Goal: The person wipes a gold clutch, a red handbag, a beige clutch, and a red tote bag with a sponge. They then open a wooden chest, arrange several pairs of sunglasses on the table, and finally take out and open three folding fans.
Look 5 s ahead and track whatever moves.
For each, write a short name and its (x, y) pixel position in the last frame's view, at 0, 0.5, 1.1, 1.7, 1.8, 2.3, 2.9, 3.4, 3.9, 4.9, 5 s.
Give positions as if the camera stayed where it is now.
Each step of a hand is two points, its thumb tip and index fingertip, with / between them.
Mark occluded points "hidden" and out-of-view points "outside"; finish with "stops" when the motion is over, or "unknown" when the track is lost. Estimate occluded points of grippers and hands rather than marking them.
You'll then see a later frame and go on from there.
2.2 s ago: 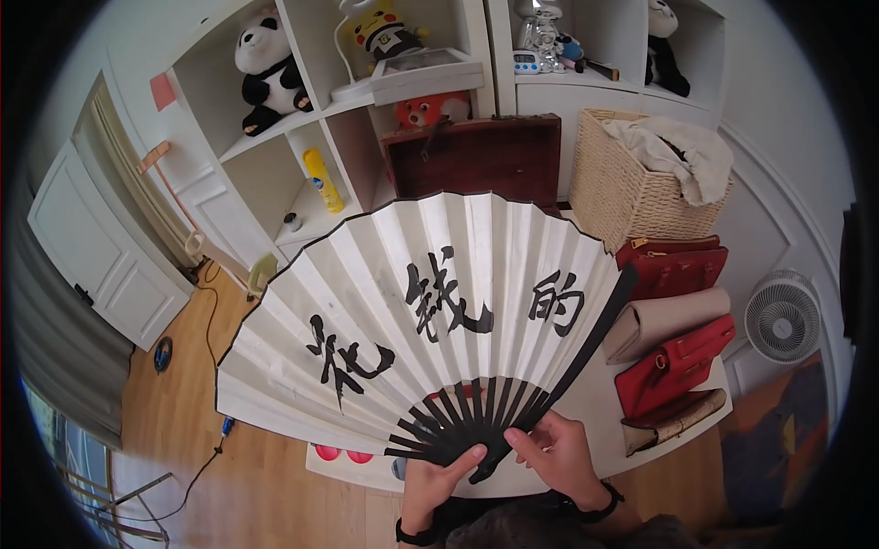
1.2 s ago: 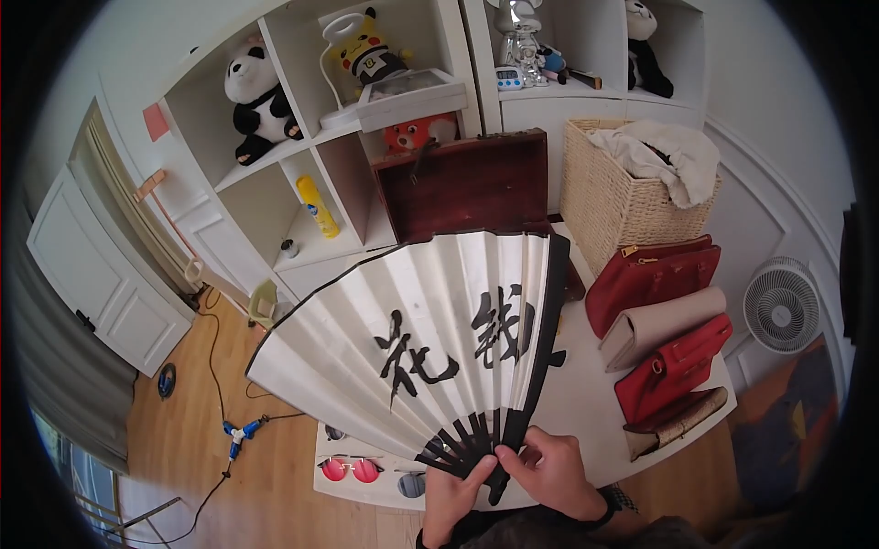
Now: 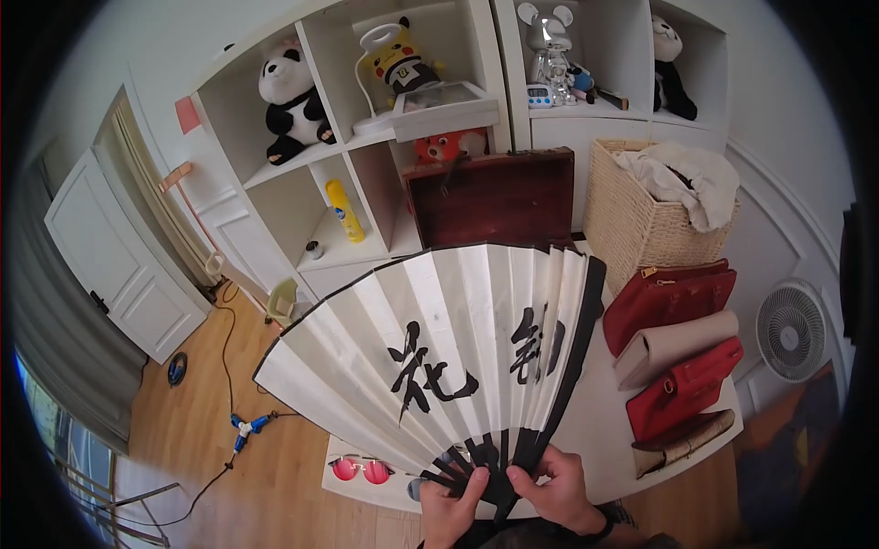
black-ribbed folding fan with calligraphy: (450, 360) (461, 364) (466, 360) (442, 377) (448, 378) (417, 398) (401, 475) (421, 490) (484, 473) (579, 401) (580, 401)
left hand: (479, 463)/(483, 466) (499, 469)/(497, 467) (479, 466)/(474, 464) (496, 468)/(487, 459) (492, 468)/(483, 461) (457, 460)/(447, 442) (463, 498)/(442, 466) (378, 490)/(358, 461) (443, 445)/(405, 414) (591, 439)/(589, 422) (590, 447)/(590, 429)
right hand: (509, 470)/(513, 459) (507, 477)/(523, 465) (511, 467)/(522, 453) (499, 477)/(508, 463) (501, 481)/(507, 463) (497, 491)/(497, 473) (496, 501)/(491, 484) (521, 510)/(525, 493) (551, 509)/(560, 489) (579, 487)/(592, 470) (580, 484)/(590, 474)

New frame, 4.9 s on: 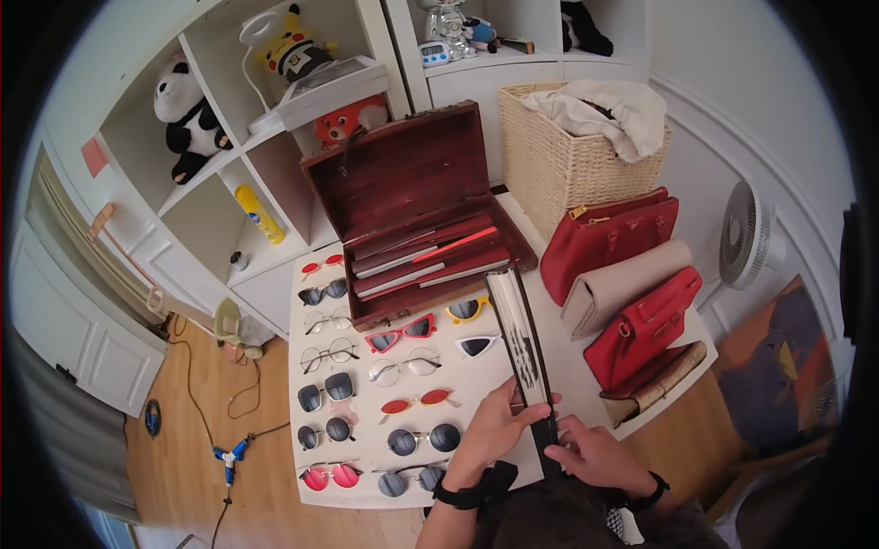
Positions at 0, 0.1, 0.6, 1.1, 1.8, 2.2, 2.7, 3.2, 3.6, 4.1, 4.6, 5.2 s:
black-ribbed folding fan with calligraphy: (526, 364) (526, 365) (515, 356) (497, 361) (549, 397) (533, 386) (503, 430) (514, 422) (503, 415) (495, 433) (459, 402) (472, 412)
left hand: (548, 403)/(543, 384) (548, 412)/(545, 393) (538, 429)/(519, 406) (525, 431)/(501, 417) (527, 445)/(513, 426) (510, 442)/(504, 429) (499, 445)/(489, 428) (497, 454)/(502, 435) (505, 455)/(508, 441) (491, 469)/(486, 459) (491, 459)/(484, 450) (487, 456)/(482, 444)
right hand: (549, 455)/(560, 433) (549, 453)/(558, 439) (534, 451)/(550, 447) (524, 453)/(540, 447) (529, 454)/(540, 417) (524, 439)/(529, 405) (518, 468)/(517, 424) (509, 467)/(521, 429) (507, 460)/(523, 423) (509, 461)/(514, 419) (500, 462)/(508, 435) (496, 468)/(507, 434)

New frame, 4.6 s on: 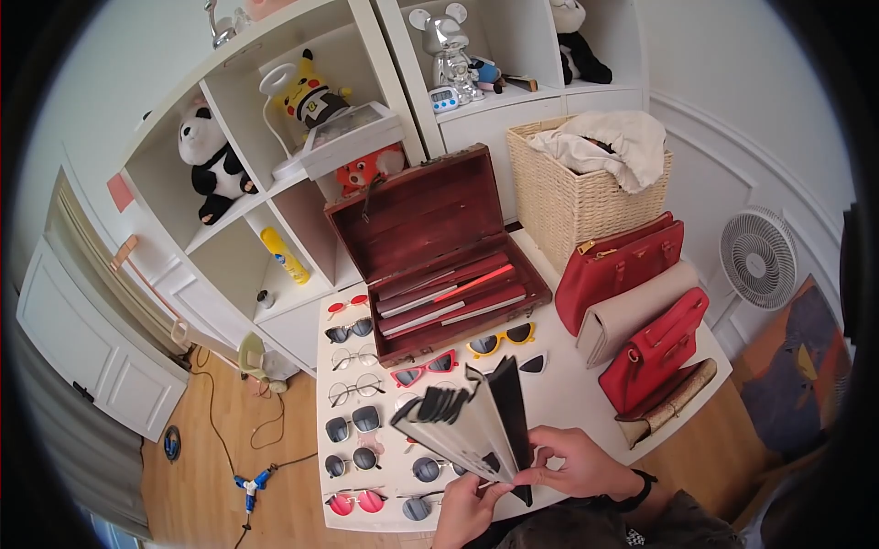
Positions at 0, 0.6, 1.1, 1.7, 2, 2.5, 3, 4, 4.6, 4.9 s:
black-ribbed folding fan with calligraphy: (478, 428) (487, 438) (528, 424) (520, 391) (551, 390) (570, 387) (541, 399) stops
dark red-ribbed folding fan: (459, 314) (459, 314) (459, 314) (459, 314) (459, 314) (459, 314) (459, 314) (434, 306) (384, 402) (346, 400)
left hand: (509, 480)/(502, 472) (505, 478)/(500, 467) (535, 486)/(525, 464) (533, 410)/(523, 400) (560, 389)/(547, 383) (566, 428)/(552, 417) (562, 451)/(554, 430) (565, 459)/(563, 433) (394, 455)/(376, 436) (410, 460)/(411, 445)
right hand: (515, 481)/(523, 456) (511, 486)/(521, 456) (522, 462)/(529, 438) (570, 484)/(579, 478) (579, 473)/(597, 447) (584, 458)/(603, 443) (545, 403)/(559, 381) (476, 267)/(469, 257) (384, 372)/(368, 363) (436, 434)/(446, 424)

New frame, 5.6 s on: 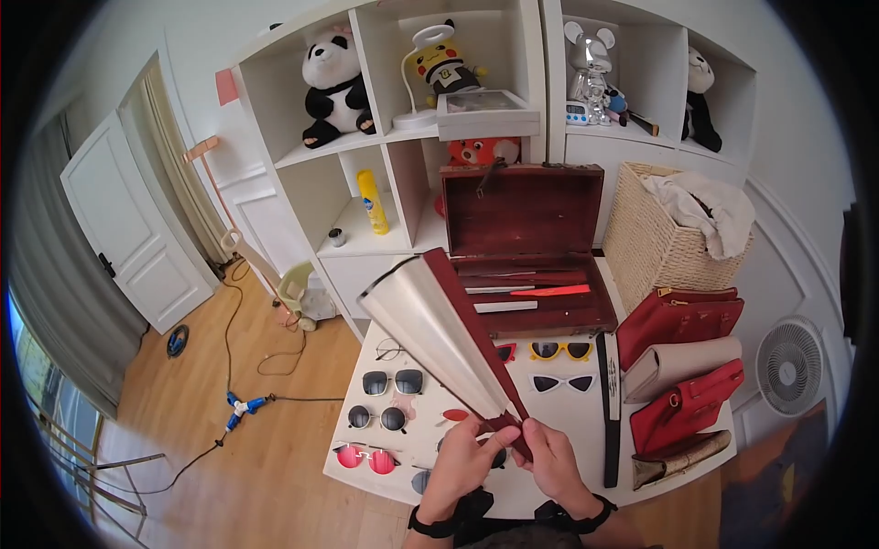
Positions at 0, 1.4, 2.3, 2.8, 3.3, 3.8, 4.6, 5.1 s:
dark red-ribbed folding fan: (450, 350) (459, 342) (446, 393) (462, 361) (472, 351) (763, 248) (535, 289) (478, 319)
left hand: (513, 428)/(506, 420) (507, 421)/(501, 410) (482, 431)/(488, 412) (516, 421)/(495, 403) (504, 416)/(484, 404) (471, 431)/(461, 409) (518, 453)/(525, 432) (459, 442)/(469, 419)
right hand: (527, 424)/(507, 446) (532, 454)/(525, 423) (528, 471)/(507, 450) (542, 454)/(525, 452) (544, 446)/(532, 454) (664, 397)/(676, 381) (661, 388)/(652, 366) (576, 406)/(563, 390)

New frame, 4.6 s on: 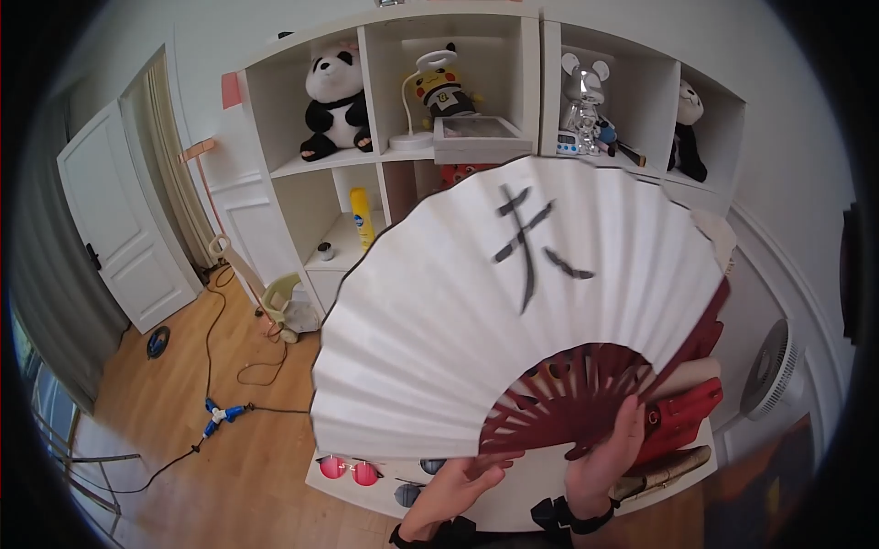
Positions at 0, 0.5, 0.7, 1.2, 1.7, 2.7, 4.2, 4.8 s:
dark red-ribbed folding fan: (522, 309) (468, 336) (469, 338) (448, 354) (436, 358) (438, 363) (467, 377) (474, 375)
left hand: (503, 464)/(508, 445) (446, 453)/(455, 431) (464, 455)/(464, 434) (486, 457)/(475, 440) (495, 471)/(486, 455) (508, 469)/(500, 456) (514, 477)/(509, 470) (514, 470)/(508, 463)
right hand: (640, 402)/(631, 382) (558, 420)/(546, 406) (551, 423)/(540, 413) (521, 438)/(517, 428) (513, 444)/(515, 437) (519, 442)/(525, 438) (529, 471)/(542, 459) (528, 460)/(532, 450)

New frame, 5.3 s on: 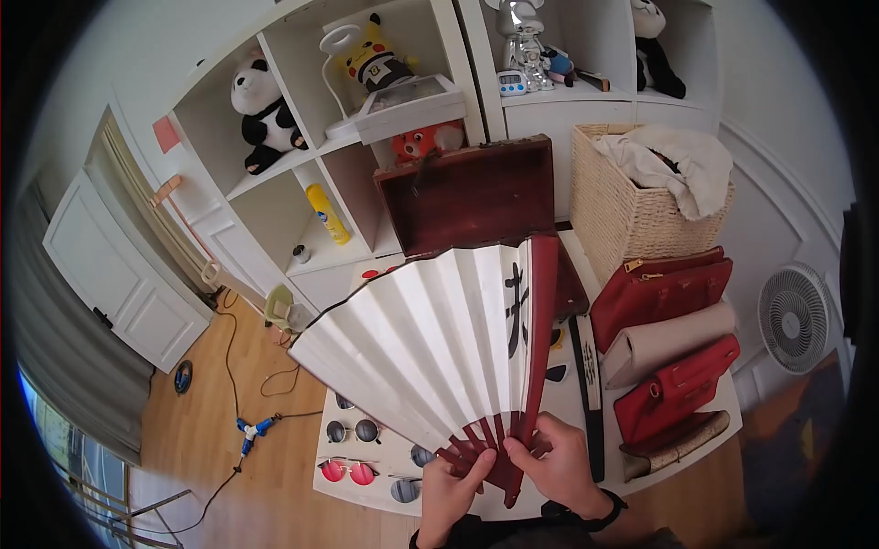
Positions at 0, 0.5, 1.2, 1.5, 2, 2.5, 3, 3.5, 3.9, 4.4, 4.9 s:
dark red-ribbed folding fan: (450, 350) (447, 352) (433, 349) (446, 355) (451, 373) (441, 383) (458, 378) (453, 377) (445, 385) (440, 412) (456, 407)
left hand: (489, 449)/(489, 451) (492, 446)/(485, 432) (473, 439)/(473, 433) (473, 440)/(468, 426) (463, 439)/(452, 443) (464, 440)/(462, 432) (466, 442)/(459, 436) (445, 440)/(433, 426) (447, 438)/(426, 411) (467, 467)/(467, 446) (498, 440)/(485, 412)
right hand: (506, 444)/(515, 431) (497, 443)/(508, 428) (482, 442)/(489, 425) (482, 451)/(493, 430) (485, 476)/(493, 452) (484, 476)/(485, 442) (490, 467)/(495, 441) (488, 473)/(490, 453) (490, 478)/(488, 456) (483, 495)/(488, 474) (515, 495)/(526, 479)

